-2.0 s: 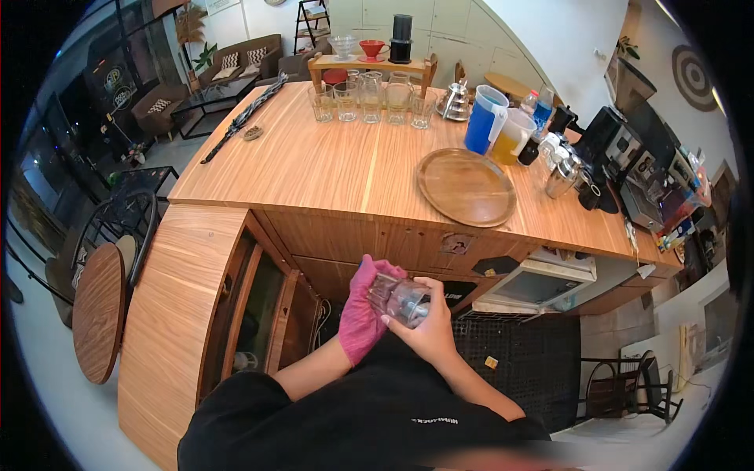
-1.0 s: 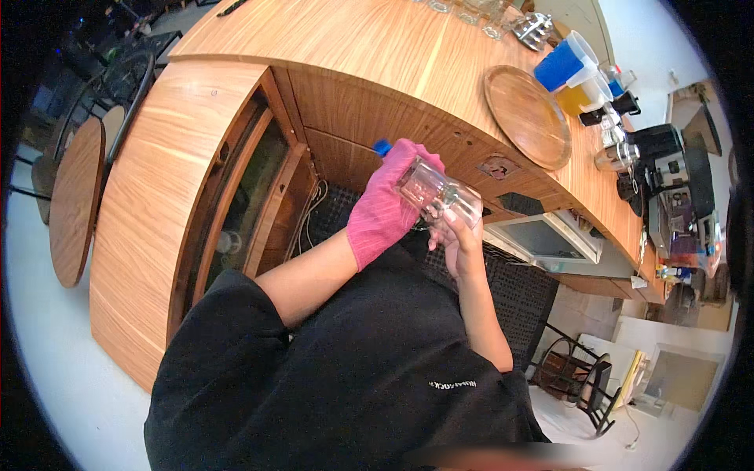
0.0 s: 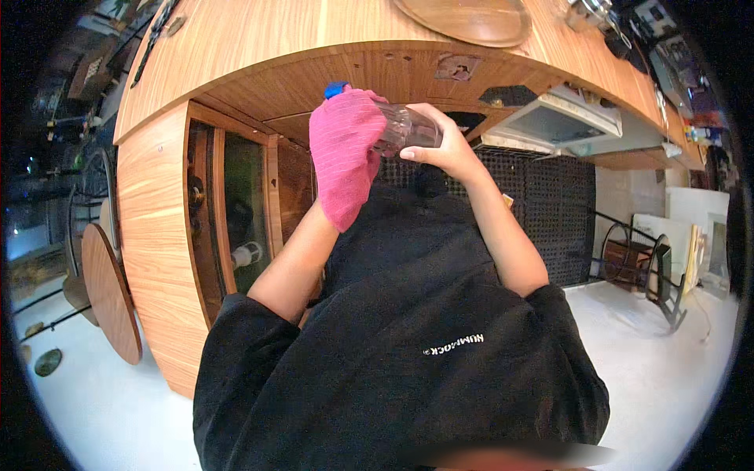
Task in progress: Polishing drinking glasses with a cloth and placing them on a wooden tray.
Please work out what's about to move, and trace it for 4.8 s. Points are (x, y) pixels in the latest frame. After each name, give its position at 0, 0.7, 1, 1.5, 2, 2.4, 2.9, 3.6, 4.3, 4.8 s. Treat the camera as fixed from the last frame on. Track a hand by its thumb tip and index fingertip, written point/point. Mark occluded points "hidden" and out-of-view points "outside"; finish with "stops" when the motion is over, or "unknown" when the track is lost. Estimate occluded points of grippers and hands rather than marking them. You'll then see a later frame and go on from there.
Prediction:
clear faceted drinking glass: (404, 130) (449, 106) (474, 99) (472, 84) (462, 97) (447, 95) (450, 99) (393, 147) (387, 129) (376, 127)
pink cloth with blue tag: (345, 151) (388, 114) (379, 115) (373, 112) (379, 115) (397, 116) (378, 103) (342, 165) (348, 146) (348, 146)
left hand: (379, 129)/(385, 120) (442, 105)/(438, 72) (412, 98)/(418, 74) (408, 100)/(410, 86) (426, 107)/(418, 83) (400, 70)/(424, 71) (418, 57)/(406, 42) (352, 102)/(380, 112) (335, 105)/(372, 101) (344, 111)/(356, 97)
right hand: (401, 156)/(402, 113) (424, 138)/(449, 90) (440, 121)/(469, 83) (429, 98)/(455, 68) (414, 104)/(443, 63) (422, 115)/(464, 62) (459, 93)/(466, 90) (392, 158)/(414, 119) (383, 144)/(412, 116) (369, 158)/(387, 118)

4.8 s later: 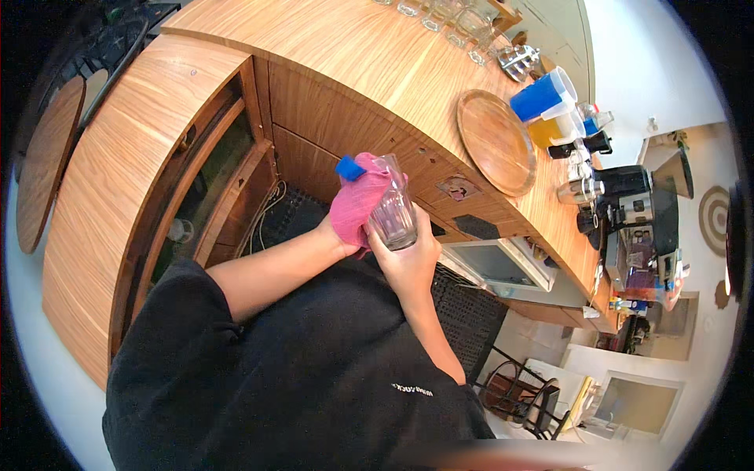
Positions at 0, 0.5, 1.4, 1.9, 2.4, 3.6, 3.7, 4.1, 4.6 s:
clear faceted drinking glass: (391, 203) (398, 208) (390, 207) (391, 208) (386, 207) (407, 217) (405, 222) (395, 216) (378, 202)
pink cloth with blue tag: (358, 203) (368, 197) (363, 196) (364, 200) (355, 201) (379, 210) (378, 216) (365, 214) (350, 202)
left hand: (376, 174)/(390, 169) (381, 162)/(406, 168) (374, 167)/(395, 168) (393, 185)/(395, 156) (378, 172)/(400, 180) (397, 183)/(413, 194) (397, 188)/(415, 204) (383, 185)/(408, 196) (371, 172)/(398, 178)
right hand: (372, 223)/(405, 201) (372, 230)/(407, 204) (376, 230)/(392, 210) (397, 224)/(385, 213) (377, 233)/(373, 218) (389, 240)/(393, 233) (392, 245)/(395, 239) (392, 237)/(397, 226) (386, 221)/(370, 217)

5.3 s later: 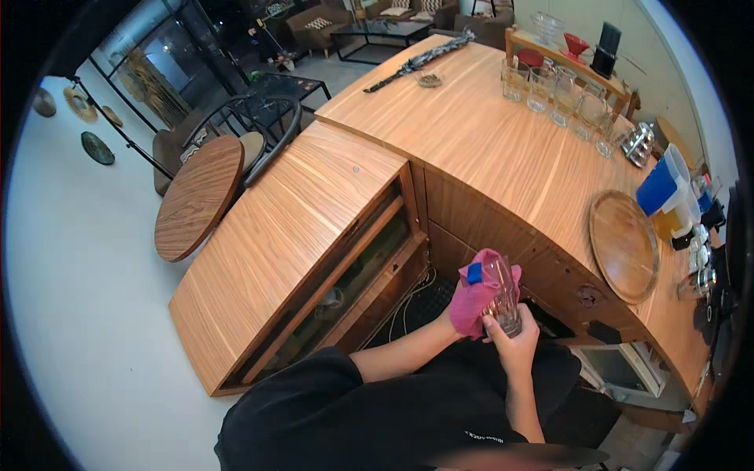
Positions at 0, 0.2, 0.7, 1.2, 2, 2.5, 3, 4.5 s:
clear faceted drinking glass: (500, 297) (482, 294) (456, 279) (386, 269) (356, 269) (352, 266) (356, 265) (362, 278)
pink cloth with blue tag: (476, 296) (461, 289) (429, 286) (361, 279) (335, 282) stops
left hand: (496, 281)/(501, 259) (478, 277)/(485, 255) (444, 265)/(462, 254) (371, 258)/(387, 235) (330, 260)/(356, 232) (324, 260)/(351, 231) (330, 258)/(354, 231) (338, 265)/(347, 243)
right hand: (489, 316)/(501, 310) (467, 321)/(489, 312) (458, 298)/(454, 295) (384, 302)/(389, 297) (351, 297)/(373, 266) (354, 290)/(372, 272) (373, 275)/(370, 283) (365, 310)/(386, 276)

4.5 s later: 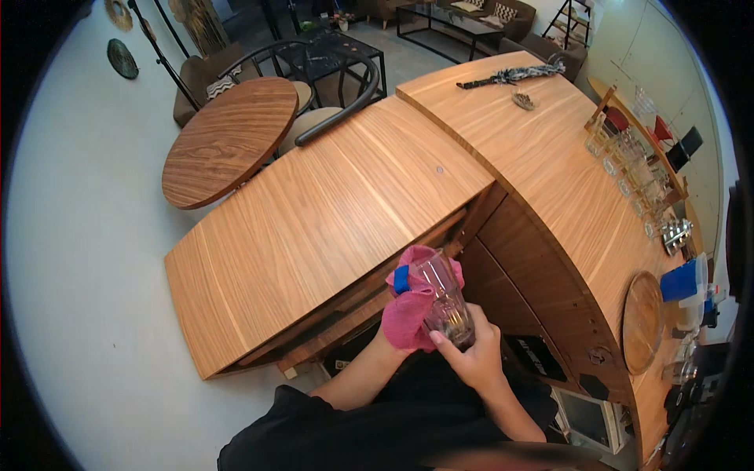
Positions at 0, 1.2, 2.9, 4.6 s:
clear faceted drinking glass: (443, 301) (437, 287) (469, 286) (435, 272)
pink cloth with blue tag: (411, 304) (410, 292) (452, 311) (430, 295)
left hand: (430, 287)/(433, 257) (411, 261)/(444, 265) (479, 313)/(476, 280) (429, 269)/(447, 249)
right hand: (432, 334)/(462, 302) (449, 300)/(444, 294) (485, 301)/(510, 264) (433, 325)/(437, 299)

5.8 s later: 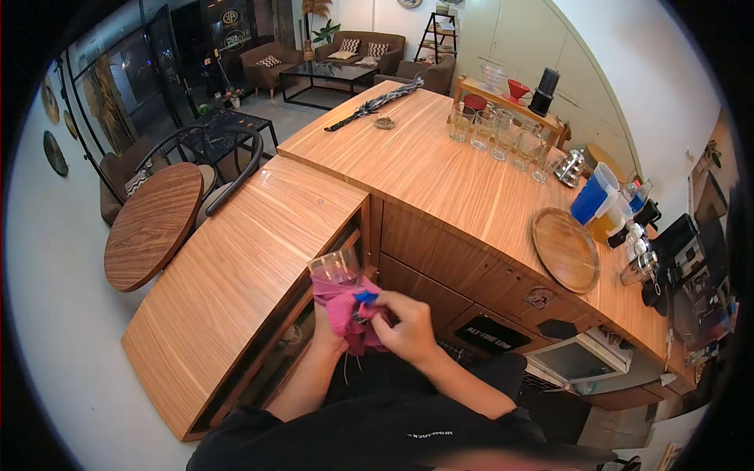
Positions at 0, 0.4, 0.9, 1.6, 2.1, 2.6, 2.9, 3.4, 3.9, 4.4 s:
clear faceted drinking glass: (337, 280) (379, 289) (370, 306) (375, 298) (385, 300) (390, 303) stops
pink cloth with blue tag: (350, 313) (353, 303) (351, 346) (360, 337) (371, 341) (375, 339) (372, 341) (374, 338) (376, 344) (379, 345)
left hand: (359, 289)/(357, 277) (395, 322)/(381, 292) (383, 334)/(371, 293) (391, 340)/(384, 297) (400, 345)/(396, 299) (401, 342)/(394, 294) (401, 344)/(394, 297) stops
right hand: (382, 311)/(377, 296) (357, 299)/(395, 254) (367, 341)/(357, 262) (364, 324)/(368, 253) (371, 329)/(380, 258) (376, 329)/(387, 263) (376, 328)/(385, 262) (379, 327)/(388, 263) stops

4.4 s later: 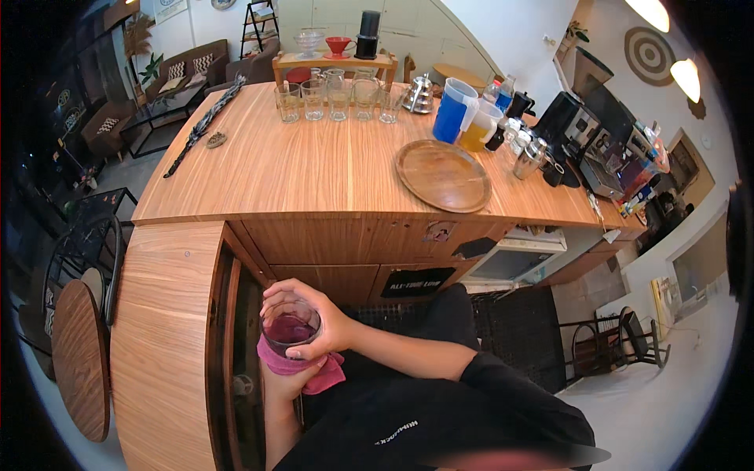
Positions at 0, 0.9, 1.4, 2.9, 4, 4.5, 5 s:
clear faceted drinking glass: (290, 325) (331, 316) (327, 309) (331, 313) (306, 325) (273, 319) (276, 323)
pink cloth with blue tag: (306, 366) (339, 353) (332, 351) (331, 355) (310, 345) (270, 323) (275, 327)
left hand: (324, 360)/(291, 319) (350, 350)/(328, 304) (342, 347)/(322, 302) (333, 321)/(318, 281) (300, 339)/(302, 306) (236, 317)/(267, 286) (239, 324)/(259, 292)
right hand: (290, 355)/(266, 293) (326, 333)/(319, 282) (322, 328)/(325, 278) (330, 341)/(323, 283) (309, 300)/(307, 257) (306, 350)/(305, 306) (306, 358)/(305, 318)

